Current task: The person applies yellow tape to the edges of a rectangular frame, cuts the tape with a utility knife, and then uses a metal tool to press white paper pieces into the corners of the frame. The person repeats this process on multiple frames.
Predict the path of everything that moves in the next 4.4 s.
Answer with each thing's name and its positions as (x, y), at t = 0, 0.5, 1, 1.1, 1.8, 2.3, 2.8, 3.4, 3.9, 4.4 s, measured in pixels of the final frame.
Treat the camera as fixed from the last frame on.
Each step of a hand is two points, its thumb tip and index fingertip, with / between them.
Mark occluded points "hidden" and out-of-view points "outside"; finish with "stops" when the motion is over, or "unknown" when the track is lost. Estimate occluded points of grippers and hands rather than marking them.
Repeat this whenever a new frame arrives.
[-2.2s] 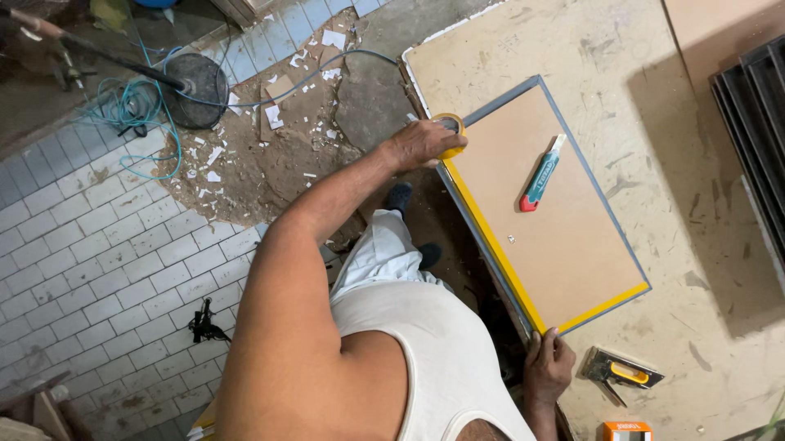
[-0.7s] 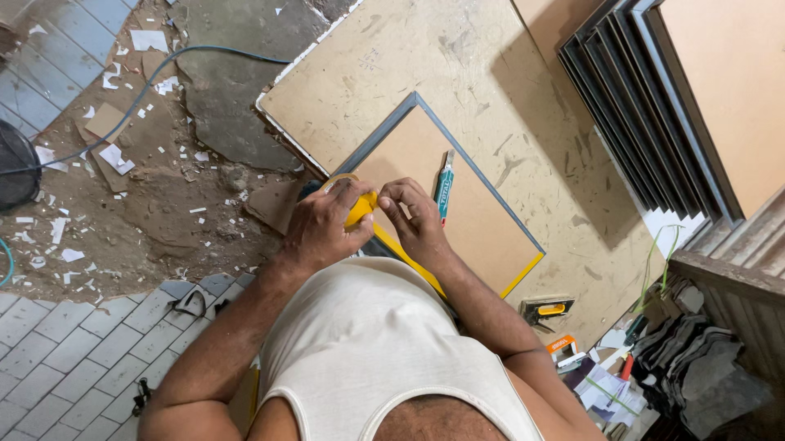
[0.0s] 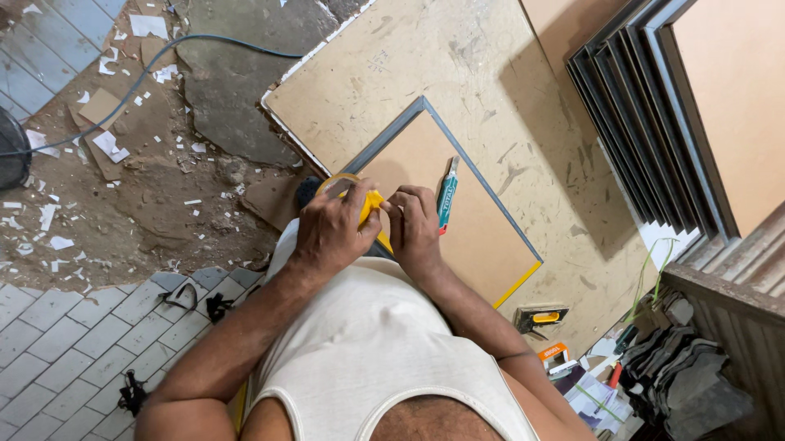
yellow tape roll: (347, 200) (351, 202) (347, 212) (320, 216) (313, 209) (314, 207) (311, 204) (302, 208) stops
teal and red utility knife: (446, 196) (446, 196) (446, 196) (446, 196) (446, 196) (446, 196) (446, 196) (438, 201) (361, 211) (361, 213)
left hand: (376, 212)/(373, 185) (375, 207)/(365, 188) (365, 215)/(354, 187) (342, 216)/(332, 204) (336, 191)/(332, 192) (335, 192)/(332, 192) (337, 188)/(331, 191) (323, 193)/(318, 199) (320, 194)/(317, 197) (316, 197)/(313, 199)
right hand: (388, 201)/(395, 197) (398, 199)/(391, 191) (413, 169)/(416, 172) (446, 135)/(450, 138) (421, 104)/(425, 99) (419, 102)/(424, 96) (392, 124)/(454, 91) (409, 197)/(434, 191) (343, 230)/(351, 217) (347, 232)/(357, 223)

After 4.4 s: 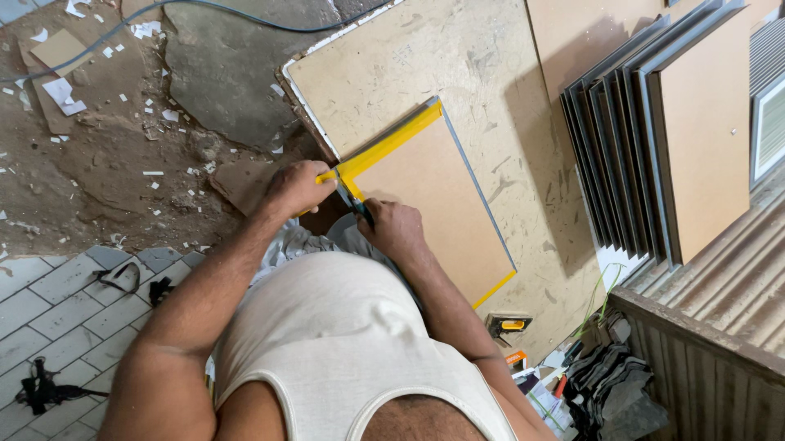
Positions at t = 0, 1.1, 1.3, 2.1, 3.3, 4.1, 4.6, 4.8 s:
rectangular picture frame with brown backing: (422, 214) (424, 215) (425, 213) (430, 215) (430, 215) (439, 212) (446, 208) (449, 207)
yellow tape roll: (312, 194) (334, 167) (333, 167) (378, 159) (543, 170) (534, 170) (533, 158) (563, 124)
teal and red utility knife: (357, 207) (428, 204) stops
left hand: (334, 181)/(327, 183) (364, 177)/(348, 159) (364, 174)/(346, 156) (395, 167)/(387, 146) (532, 181)/(530, 167) (525, 170)/(521, 165) (524, 161)/(520, 153) (545, 146)/(549, 141)
right hand: (362, 221)/(372, 213) (426, 126)/(422, 115) (438, 117)/(432, 108) (420, 183)/(429, 167) (583, 286)/(578, 289) (573, 272)/(598, 280) (552, 243)/(589, 265) (550, 231)/(588, 253)

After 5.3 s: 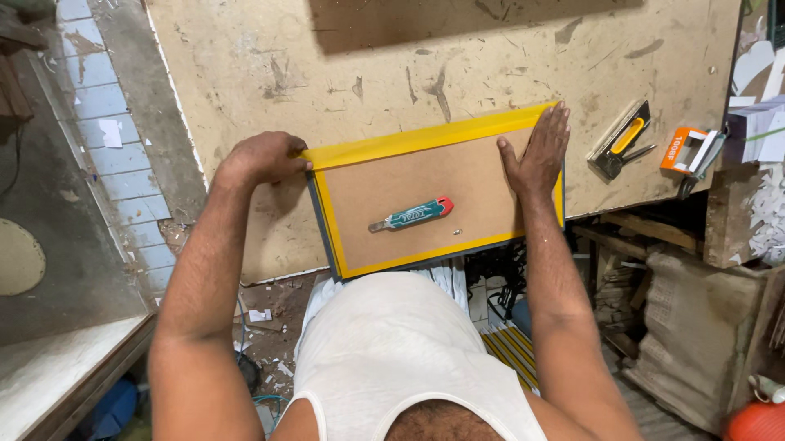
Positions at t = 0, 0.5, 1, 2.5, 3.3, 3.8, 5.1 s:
rectangular picture frame with brown backing: (435, 192) (435, 194) (435, 194) (435, 194) (441, 193) (452, 196) (444, 194)
yellow tape roll: (294, 159) (299, 157) (295, 153) hidden (245, 154) stops
teal and red utility knife: (413, 216) (413, 216) (413, 216) (343, 210) (390, 211) (390, 211) (394, 216)
left hand: (306, 168)/(302, 159) (306, 170)/(302, 154) (303, 172)/(296, 155) (272, 163)/(269, 155) (353, 175)/(347, 163) (369, 159)/(363, 158) (429, 204)/(401, 191)
right hand: (496, 136)/(552, 100) (496, 134)/(553, 98) (282, 228)/(321, 161) (330, 235)/(343, 227) (391, 183)/(390, 159) (588, 118)/(589, 112) (603, 134)/(612, 118)

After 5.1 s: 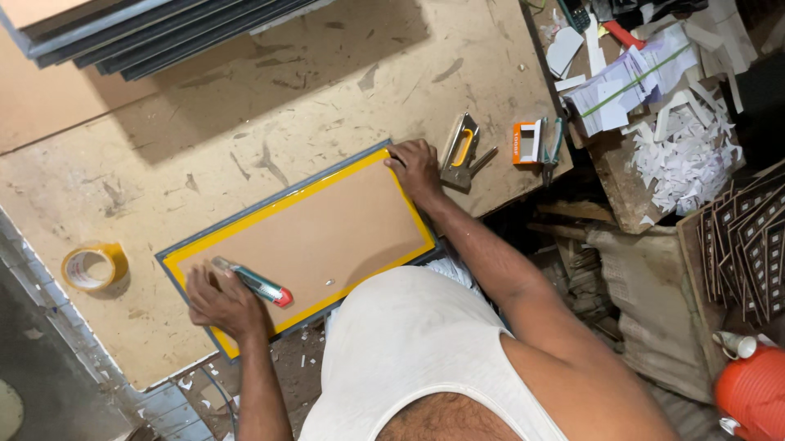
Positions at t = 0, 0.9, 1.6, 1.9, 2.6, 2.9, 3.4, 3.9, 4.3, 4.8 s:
rectangular picture frame with brown backing: (304, 247) (362, 224) (412, 222) (395, 236) (398, 222) (384, 252) (353, 288) (313, 266) (306, 270) (306, 270)
teal and red utility knife: (255, 283) (416, 93) stops
metal stapler with yellow handle: (462, 152) (462, 152) (462, 152) (462, 152) (462, 152) (462, 152) (462, 152) (462, 152) (467, 154) (445, 191)
white paper corner piece: hidden (620, 29) (563, 42) (454, 113) (445, 122) (463, 142) (475, 210) (420, 191) stops
left hand: (231, 274)/(198, 270) (411, 261)/(404, 227) (450, 173)/(438, 153) (471, 141)/(452, 119) (455, 130)/(447, 118) (465, 158)/(457, 140) (376, 313)/(367, 277) (411, 253)/(386, 213) (428, 206)/(416, 193) (424, 203)/(413, 193)
right hand: (383, 162)/(386, 146) (599, 53)/(612, 31) (589, 46)/(591, 41) (478, 123)/(482, 111) (449, 132)/(459, 112) (460, 158)/(459, 135) (482, 212)/(484, 198) (432, 193)/(427, 191) (472, 192)/(459, 157) (446, 204)/(455, 194)

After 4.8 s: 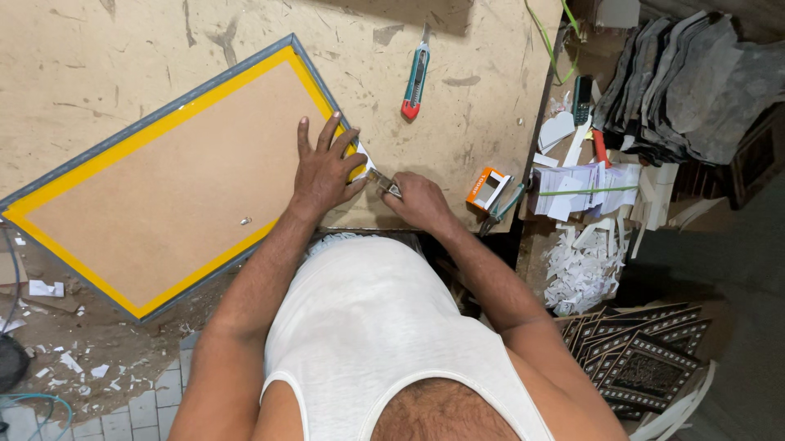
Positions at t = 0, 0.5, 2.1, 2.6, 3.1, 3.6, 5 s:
rectangular picture frame with brown backing: (190, 178) (183, 182) hidden outside outside outside (434, 383)
metal stapler with yellow handle: (388, 185) (386, 181) (440, 167) stops
white paper corner piece: (556, 130) (556, 130) (556, 127) (554, 126) (563, 128) (454, 81) (469, 328)
right hand: (384, 196)/(398, 192) (371, 192)/(390, 190) (560, 149)/(581, 138) (553, 147)/(573, 130) (589, 132)/(590, 124) (619, 205)/(636, 179) (557, 413)/(557, 368)

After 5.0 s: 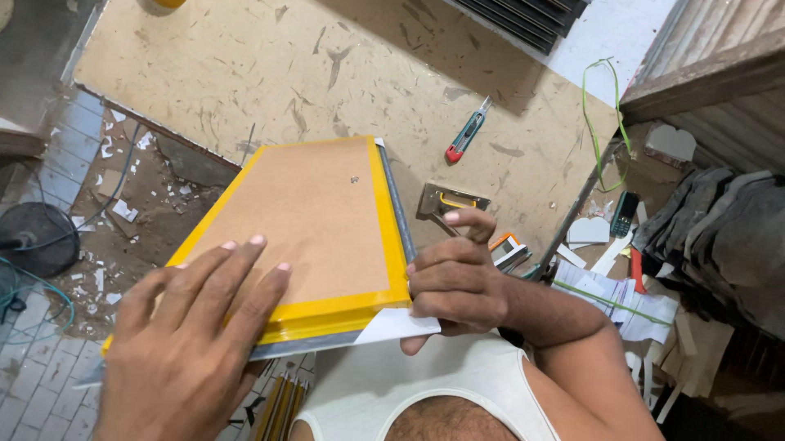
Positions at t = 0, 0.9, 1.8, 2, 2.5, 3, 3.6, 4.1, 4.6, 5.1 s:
rectangular picture frame with brown backing: (294, 239) (263, 149) (267, 162) (268, 161) (265, 150) (345, 163) (345, 139) (299, 101) (313, 96) (299, 92)
metal stapler with yellow handle: (453, 203) (458, 204) (417, 221) (423, 219) (464, 201) stops
white paper corner piece: (397, 326) (393, 207) (387, 206) (389, 207) hidden hidden hidden hidden hidden hidden
white paper corner piece: (589, 230) (589, 230) (589, 230) (589, 230) (589, 230) (589, 230) (588, 232) (511, 181) (409, 160) (417, 163)
left hand: (265, 336)/(287, 261) (396, 222)/(389, 204) (390, 222)/(385, 209) (380, 218)/(368, 192) (264, 206)/(230, 195) (322, 168)/(297, 154) (348, 136)/(330, 135) (432, 169)/(436, 150) (435, 153)/(441, 129) (430, 152)/(435, 138)
right hand: (399, 347)/(417, 301) (415, 220)/(413, 201) (397, 229)/(416, 227) (407, 227)/(427, 223) (390, 226)/(381, 206) (571, 200)/(580, 189) (584, 228)/(595, 224) (539, 201)/(545, 198) (435, 178)/(446, 174) (439, 171)/(454, 169)

